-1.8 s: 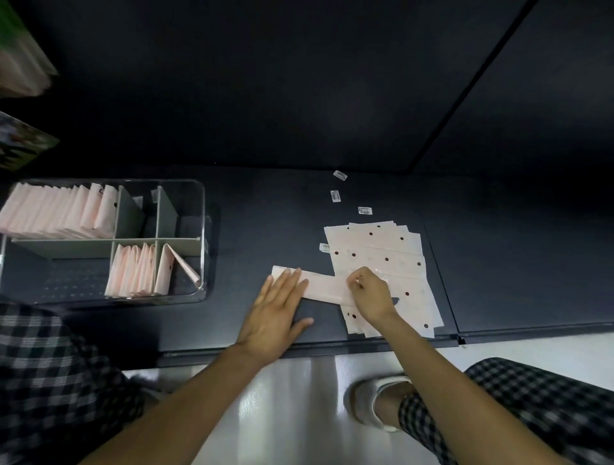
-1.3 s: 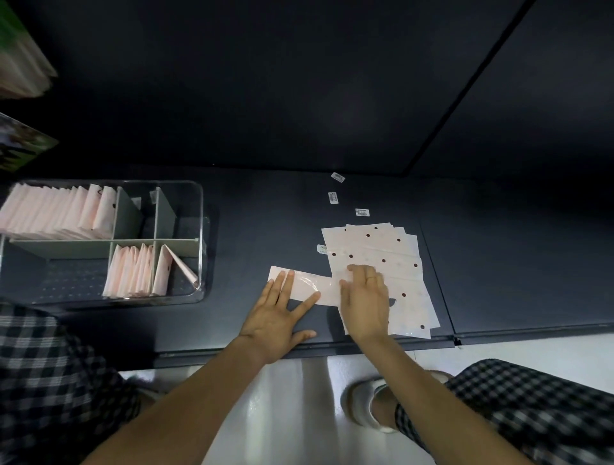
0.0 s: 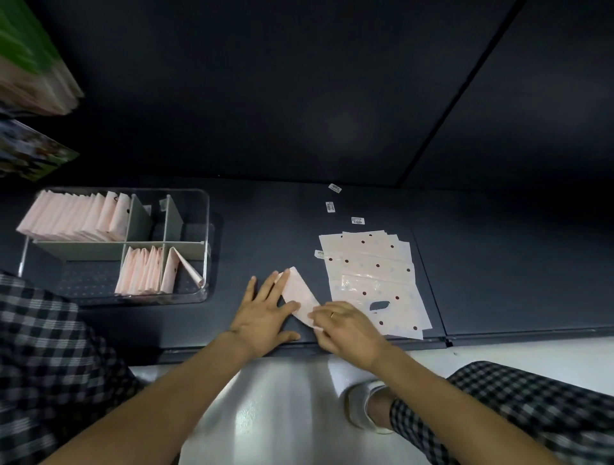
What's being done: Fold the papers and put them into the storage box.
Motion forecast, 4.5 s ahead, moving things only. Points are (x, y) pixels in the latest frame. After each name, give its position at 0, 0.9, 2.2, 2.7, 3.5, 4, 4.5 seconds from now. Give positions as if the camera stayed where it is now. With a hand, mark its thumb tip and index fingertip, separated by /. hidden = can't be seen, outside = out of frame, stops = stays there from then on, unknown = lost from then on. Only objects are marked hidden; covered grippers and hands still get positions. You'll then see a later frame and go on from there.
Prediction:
pink dotted paper bag: (305, 302) (299, 304) (290, 312) (283, 321) (182, 260) hidden hidden
left hand: (300, 332)/(299, 301) (282, 315)/(279, 314) (273, 366)/(289, 325) (233, 316)/(238, 299) (171, 271)/(175, 271) (164, 270)/(173, 258) (186, 278)/(183, 268)
right hand: (322, 329)/(320, 323) (305, 313)/(311, 316) (301, 301)/(283, 290) (296, 319)/(299, 316) (195, 265)/(194, 265) (175, 271)/(172, 286) (311, 302)/(314, 288)

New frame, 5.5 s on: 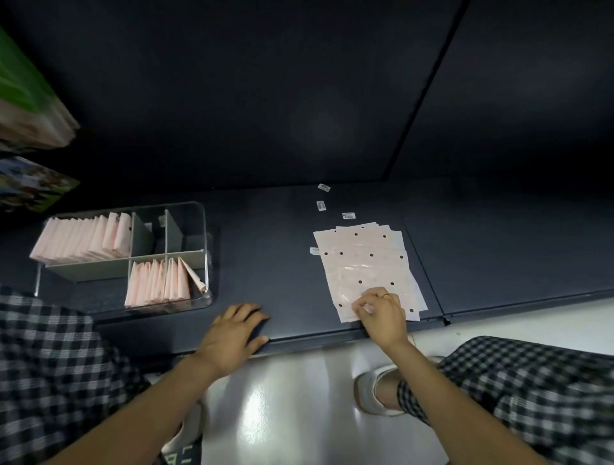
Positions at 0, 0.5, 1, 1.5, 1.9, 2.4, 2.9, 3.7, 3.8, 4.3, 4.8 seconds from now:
pink dotted paper bag: (365, 272) (323, 288) (314, 304) (318, 305) (315, 303) (312, 303) (315, 304) (314, 302) stops
left hand: (269, 332)/(270, 308) (294, 327)/(293, 289) (281, 303)/(287, 296) (309, 349)/(310, 317) (304, 355)/(313, 316) (295, 355)/(304, 317) (291, 337)/(285, 319) (286, 326)/(279, 324) (285, 318)/(279, 323) (281, 291)/(282, 276) (313, 333)/(315, 296)
right hand: (357, 306)/(354, 310) (326, 301)/(321, 305) (337, 298)/(331, 297) (346, 293)/(352, 303) (334, 296)/(342, 282) (335, 362)/(331, 330) (343, 333)/(336, 319) (338, 338)/(335, 326) (335, 343)/(334, 326) (343, 298)/(347, 293) (338, 292)/(348, 284)

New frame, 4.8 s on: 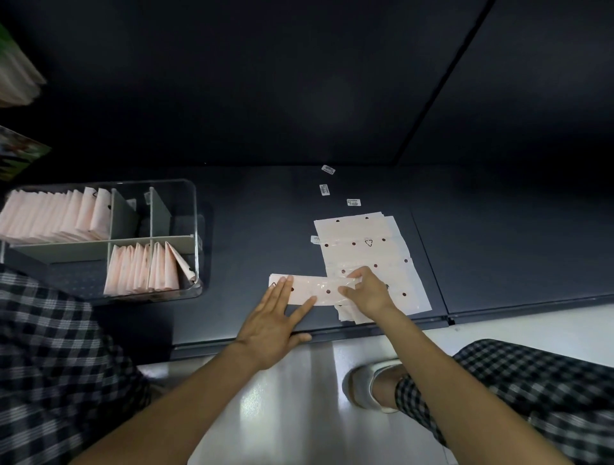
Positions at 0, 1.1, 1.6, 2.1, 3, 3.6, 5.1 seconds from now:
pink dotted paper bag: (315, 290) (314, 290) (306, 294) (306, 291) (305, 291) (309, 296) (176, 254)
left hand: (311, 330)/(315, 290) (313, 331)/(317, 293) (303, 319)/(303, 307) (297, 303)/(292, 308) (317, 351)/(310, 301) (310, 347)/(309, 304) (175, 270)/(174, 266)
right hand: (339, 285)/(349, 277) (372, 320)/(354, 300) (306, 321)/(307, 316) (319, 295)/(323, 302) (314, 273)/(309, 272) (302, 284)/(288, 277) (192, 261)/(193, 265)

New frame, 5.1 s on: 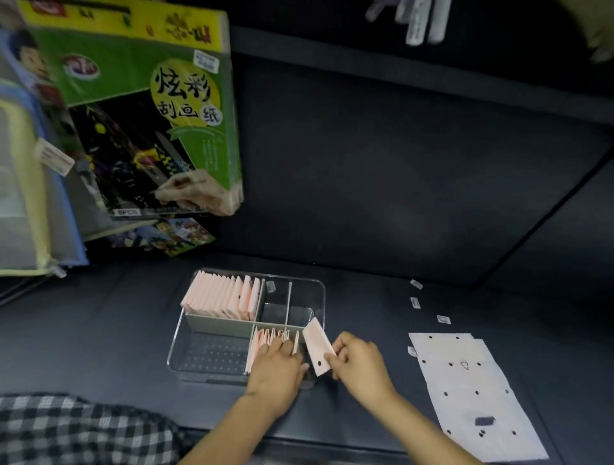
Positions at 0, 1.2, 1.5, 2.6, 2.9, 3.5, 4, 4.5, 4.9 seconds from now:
pink dotted paper bag: (469, 391) (469, 391) (468, 389) (426, 399) (412, 392) (409, 391) (409, 392) (408, 391) (409, 376)
left hand: (306, 359)/(297, 355) (302, 373)/(299, 370) (378, 403)/(373, 400) (396, 393)/(398, 393) (382, 375)/(370, 352) (405, 457)/(404, 403) (383, 444)/(383, 401) (385, 435)/(382, 403) (388, 366)/(374, 345)
right hand: (329, 355)/(335, 359) (392, 390)/(391, 384) (456, 448)/(473, 430) (461, 421)/(458, 412) (445, 392)/(462, 408) (430, 400)/(428, 383) (455, 448)/(456, 444) (454, 445)/(451, 439) (441, 374)/(447, 382)

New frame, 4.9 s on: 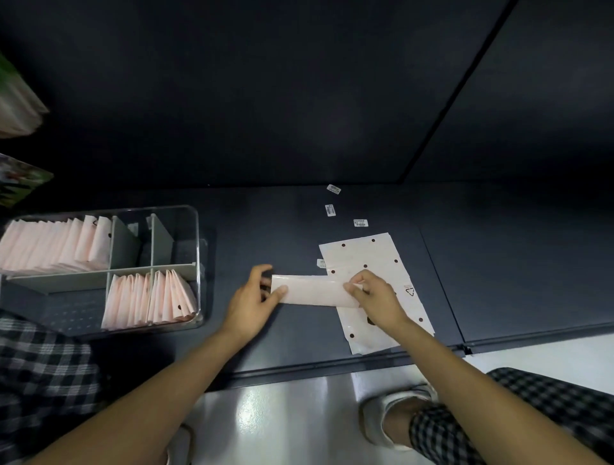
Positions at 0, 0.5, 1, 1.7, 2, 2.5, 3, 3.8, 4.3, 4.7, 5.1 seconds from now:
pink dotted paper bag: (315, 290) (315, 289) (313, 290) (315, 291) (315, 291) (314, 291) (317, 307) (316, 316) (316, 313) (313, 321) (309, 321)
left hand: (285, 287)/(273, 266) (318, 325)/(312, 282) (318, 334)/(319, 290) (284, 329)/(286, 293) (294, 324)/(291, 292) (308, 323)/(307, 293) (307, 328)/(309, 321) (301, 321)/(298, 326) (330, 362)/(318, 313) (341, 379)/(329, 323) (315, 386)/(316, 331)
right hand: (346, 283)/(351, 289) (340, 271)/(345, 278) (334, 324)/(335, 304) (367, 307)/(350, 288) (358, 296)/(350, 294) (354, 298)/(350, 299) (312, 342)/(314, 339) (325, 318)/(336, 331) (325, 318)/(333, 329) (310, 303)/(302, 298) (316, 308)/(301, 298)

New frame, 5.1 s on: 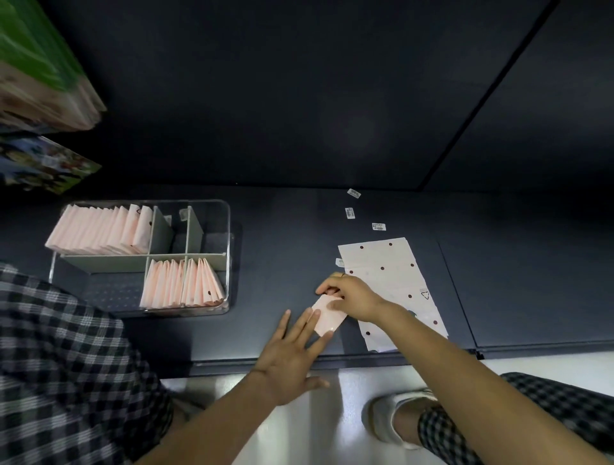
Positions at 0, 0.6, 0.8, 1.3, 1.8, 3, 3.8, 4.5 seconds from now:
pink dotted paper bag: (328, 314) (317, 321) (281, 287) (216, 269) (207, 267) hidden hidden hidden
pink dotted paper bag: (390, 288) (390, 288) (390, 288) (390, 288) (390, 288) (388, 289) (335, 323) (331, 320)
left hand: (330, 376)/(333, 325) (274, 317)/(273, 312) (225, 303)/(222, 294) (204, 288)/(206, 288) (193, 299)/(196, 299) (303, 347)/(311, 330) (297, 315)/(301, 335) (322, 371)/(324, 318)
right hand: (333, 304)/(319, 294) (323, 320)/(328, 315) (286, 293)/(293, 292) (222, 272)/(226, 270) (206, 272)/(217, 281) (377, 333)/(376, 336) (363, 317)/(362, 320) (356, 297)/(367, 313)

